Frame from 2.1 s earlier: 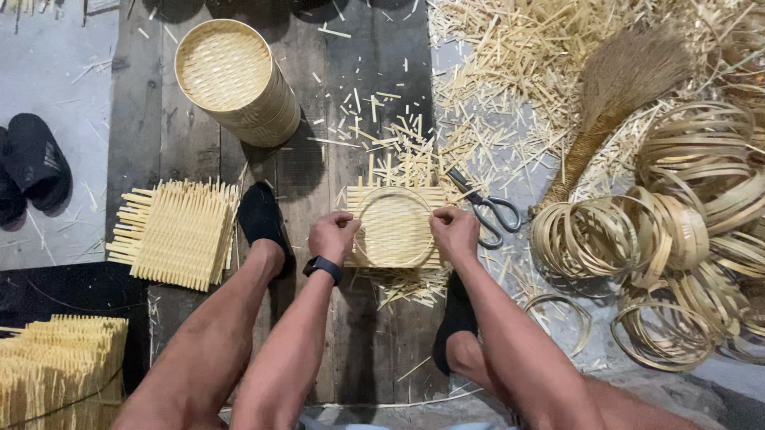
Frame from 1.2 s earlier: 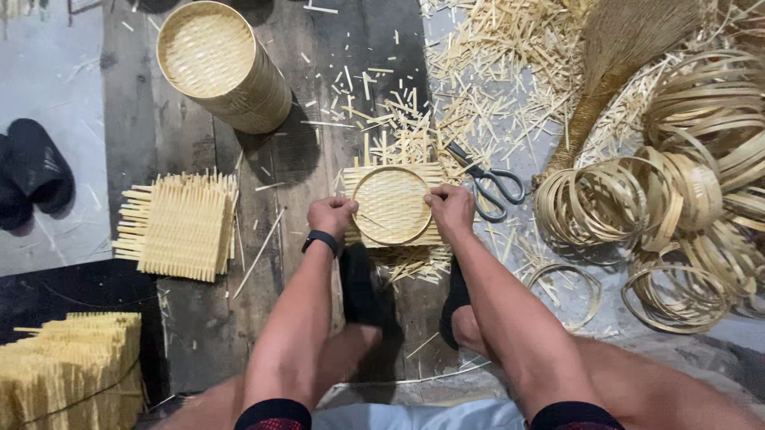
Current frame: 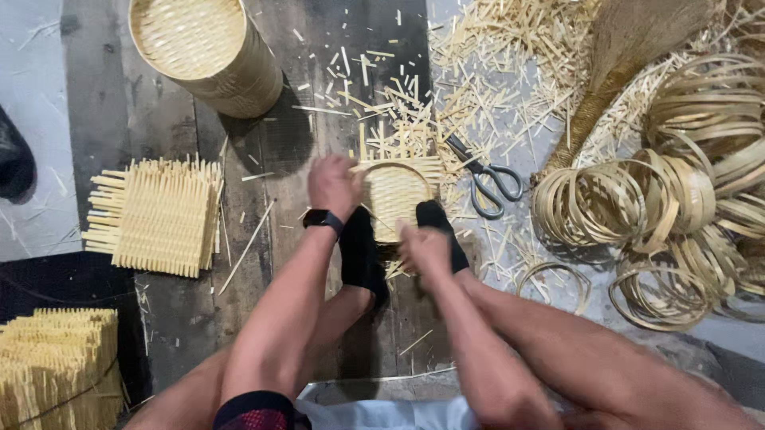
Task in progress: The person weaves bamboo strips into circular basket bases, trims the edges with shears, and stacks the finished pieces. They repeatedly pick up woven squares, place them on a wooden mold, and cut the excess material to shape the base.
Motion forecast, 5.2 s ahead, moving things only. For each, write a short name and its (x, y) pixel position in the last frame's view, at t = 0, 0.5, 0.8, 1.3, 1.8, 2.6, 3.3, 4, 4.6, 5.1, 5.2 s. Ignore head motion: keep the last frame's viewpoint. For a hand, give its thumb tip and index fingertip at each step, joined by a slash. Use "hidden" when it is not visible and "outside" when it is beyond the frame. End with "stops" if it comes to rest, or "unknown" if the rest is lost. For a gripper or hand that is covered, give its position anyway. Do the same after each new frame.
woven bamboo mat (basket base): (396, 201) (399, 200) (397, 199) (397, 204) (387, 214) (386, 219) (397, 236) (401, 214) (393, 220) (389, 209) (406, 218)
bamboo rim hoop: (394, 203) (396, 205) (394, 204) (393, 207) (384, 214) (384, 217) (397, 236) hidden hidden hidden hidden
round wooden mold: hidden hidden hidden hidden hidden hidden hidden (398, 204) (385, 217) (384, 208) (399, 215)
metal shears: (482, 176) (482, 176) (482, 176) (482, 176) (482, 176) (482, 176) (482, 176) (482, 176) (476, 189) (477, 194) (476, 195)
left hand: (365, 173)/(355, 165) (385, 165)/(384, 160) (382, 163)/(382, 163) (381, 167)/(378, 168) (378, 175)/(375, 178) (349, 200)/(347, 200) (387, 191)/(387, 180) (357, 211)/(357, 202) (410, 235)/(368, 201) (408, 226)/(382, 195) (423, 237)/(398, 201)
right hand: (403, 227)/(407, 241) (393, 239)/(394, 236) (391, 241)/(392, 259) (403, 225)/(403, 238) (392, 168)/(392, 173) (349, 179)/(367, 176) (572, 226)/(574, 221) (441, 230)/(429, 219) (485, 220)/(503, 193) (483, 210)/(495, 200) (468, 201)/(471, 201)

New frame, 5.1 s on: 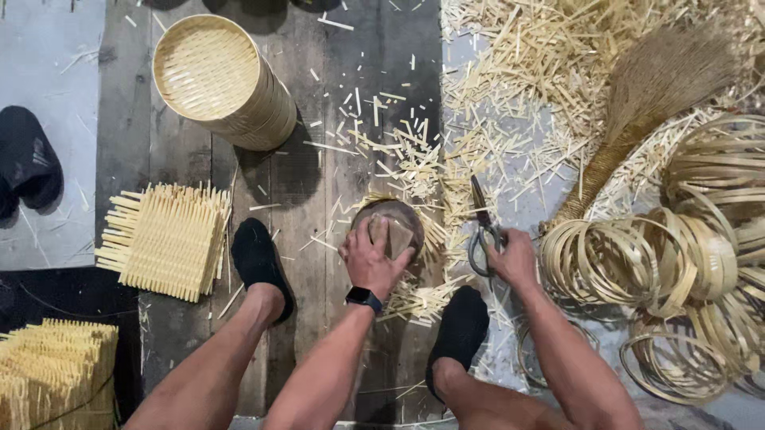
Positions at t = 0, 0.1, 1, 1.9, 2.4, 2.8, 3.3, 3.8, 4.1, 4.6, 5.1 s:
woven bamboo mat (basket base): (392, 235) (408, 246) (424, 248) (424, 243) (419, 241) (419, 246) (415, 245) (412, 244) (412, 243) (407, 241) (406, 238)
round wooden mold: (387, 234) (401, 243) (421, 249) (418, 241) (414, 240) (414, 246) (412, 244) (408, 244) (410, 246) (403, 243) (403, 238)
metal shears: (484, 227) (482, 229) (478, 226) (473, 245) (472, 244) (468, 241) (467, 244) (466, 243) (461, 243) (459, 242) (466, 239)
left hand: (409, 254)/(386, 221) (423, 267)/(401, 229) (429, 281)/(427, 236) (419, 266)/(421, 220) (426, 264)/(406, 217) (416, 271)/(414, 218) (425, 272)/(417, 224) (424, 272)/(406, 220) (424, 274)/(417, 220) (416, 270)/(412, 222) (412, 268)/(415, 222)
right hand: (489, 243)/(503, 234) (474, 233)/(477, 233) (481, 248)/(503, 233) (481, 259)/(499, 251) (481, 259)/(499, 251) (488, 255)/(492, 247) (472, 258)/(493, 253) (482, 254)/(494, 247) stops

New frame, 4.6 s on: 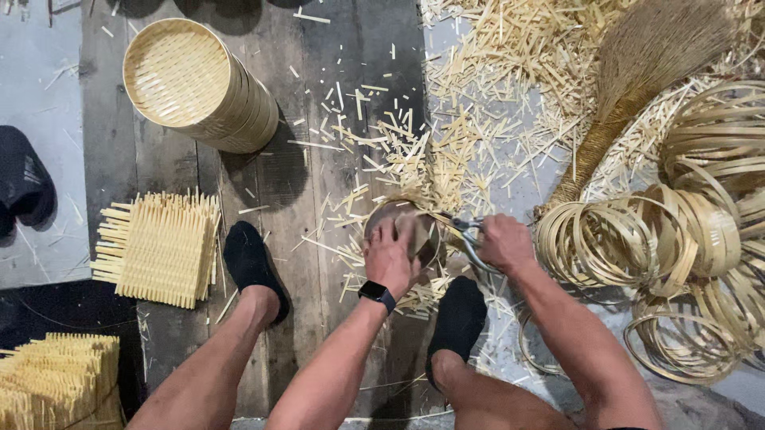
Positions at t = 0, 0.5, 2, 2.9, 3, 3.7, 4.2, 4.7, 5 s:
woven bamboo mat (basket base): (405, 233) (403, 230) (412, 249) (411, 250) (411, 249) (406, 235) (400, 232) (431, 217) (427, 213)
round wooden mold: (402, 235) (401, 230) (412, 253) (412, 251) (412, 249) (406, 235) (412, 241) (435, 235) (436, 235)
metal shears: (461, 229) (469, 226) (496, 212) stops
left hand: (417, 261)/(409, 213) (411, 260)/(412, 213) (402, 217)/(396, 215) (378, 242)/(377, 246) (376, 243)/(371, 244) (395, 263)/(397, 275) (384, 257)/(375, 256) (421, 211)/(419, 212) (419, 203)/(410, 215)
right hand: (485, 239)/(491, 232) (482, 237)/(495, 231) (436, 235)/(444, 234) (445, 249)/(444, 251) (445, 248)/(445, 252) (436, 257)/(439, 262) (434, 247)/(450, 225) (427, 245)/(449, 225) (435, 240)/(452, 226)

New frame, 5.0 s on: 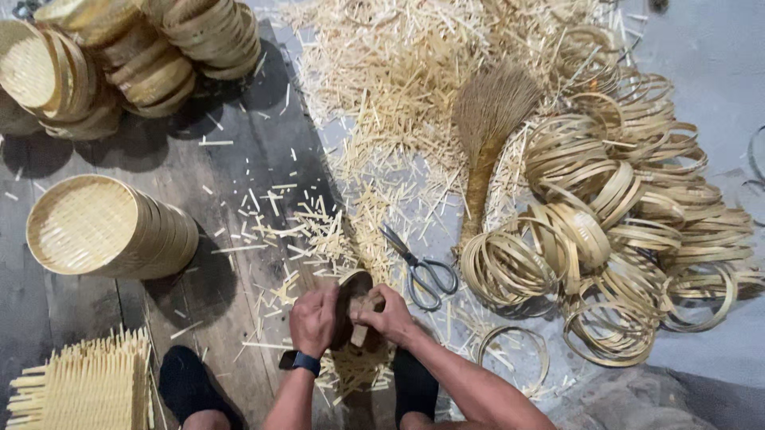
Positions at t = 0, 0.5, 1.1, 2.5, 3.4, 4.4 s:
woven bamboo mat (basket base): (344, 293) (331, 317) (329, 291) (94, 217) (94, 209) (94, 209)
round wooden mold: (357, 311) (421, 272) (427, 273) (434, 277) (343, 297) (344, 302)
left hand: (330, 286)/(328, 299) (299, 294)/(289, 294) (341, 337)/(342, 317) (130, 264)/(137, 253) (304, 292)/(312, 293) (166, 319)/(161, 311)
right hand: (356, 315)/(370, 298) (407, 281)/(438, 248) (412, 279)/(439, 249) (426, 286)/(451, 253) (379, 263)/(364, 262) (383, 316)/(392, 328)

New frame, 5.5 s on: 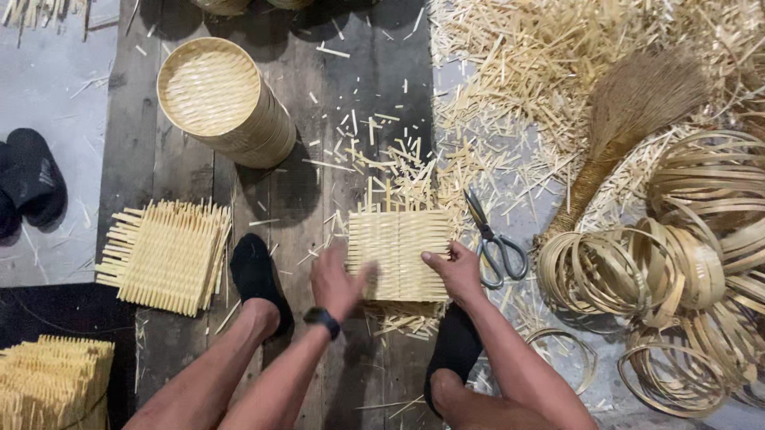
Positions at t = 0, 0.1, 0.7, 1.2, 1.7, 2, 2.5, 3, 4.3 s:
bamboo rim hoop: hidden hidden hidden hidden (721, 175) (666, 273) (479, 354) (431, 428) (386, 282)
left hand: (370, 267)/(341, 246) (361, 254)/(355, 253) (349, 255)/(340, 257) (329, 241)/(302, 230) (321, 223)/(300, 209) (483, 231)/(496, 222) (415, 296)/(440, 311) (361, 263)/(382, 324) (324, 227)/(335, 237)
right hand: (425, 256)/(430, 249) (423, 255)/(430, 255) (433, 249)/(448, 242) (685, 235)/(713, 222) outside/(756, 213) (734, 232)/(709, 241) (471, 316)/(475, 297) (386, 356)/(379, 346) (445, 259)/(443, 246)

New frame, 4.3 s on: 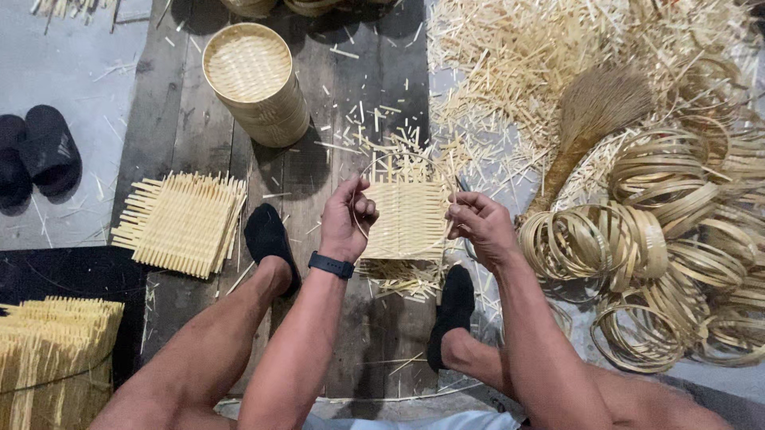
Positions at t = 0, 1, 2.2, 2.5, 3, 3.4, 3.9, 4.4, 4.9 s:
woven bamboo mat (basket base): (404, 220) (404, 220) (404, 220) (404, 220) (406, 213) (405, 213) (398, 218) (386, 225) (392, 225)
bamboo rim hoop: (403, 227) (397, 217) (396, 220) (397, 215) (400, 221) (400, 220) (396, 219) stops
left hand: (353, 178)/(362, 188) (363, 216)/(356, 212) (364, 218)/(359, 215) (368, 200)/(363, 189) (398, 185)/(394, 183) (396, 184)/(394, 184) (391, 185)/(390, 186) (386, 193)/(382, 198) (377, 184)/(364, 179)
right hand: (454, 206)/(450, 199) (430, 214)/(433, 210) (429, 221)/(436, 217) (419, 227)/(422, 237) (392, 256)/(391, 270) (393, 253)/(393, 267) (408, 183)/(405, 183) (398, 179)/(400, 195) (384, 174)/(384, 178)

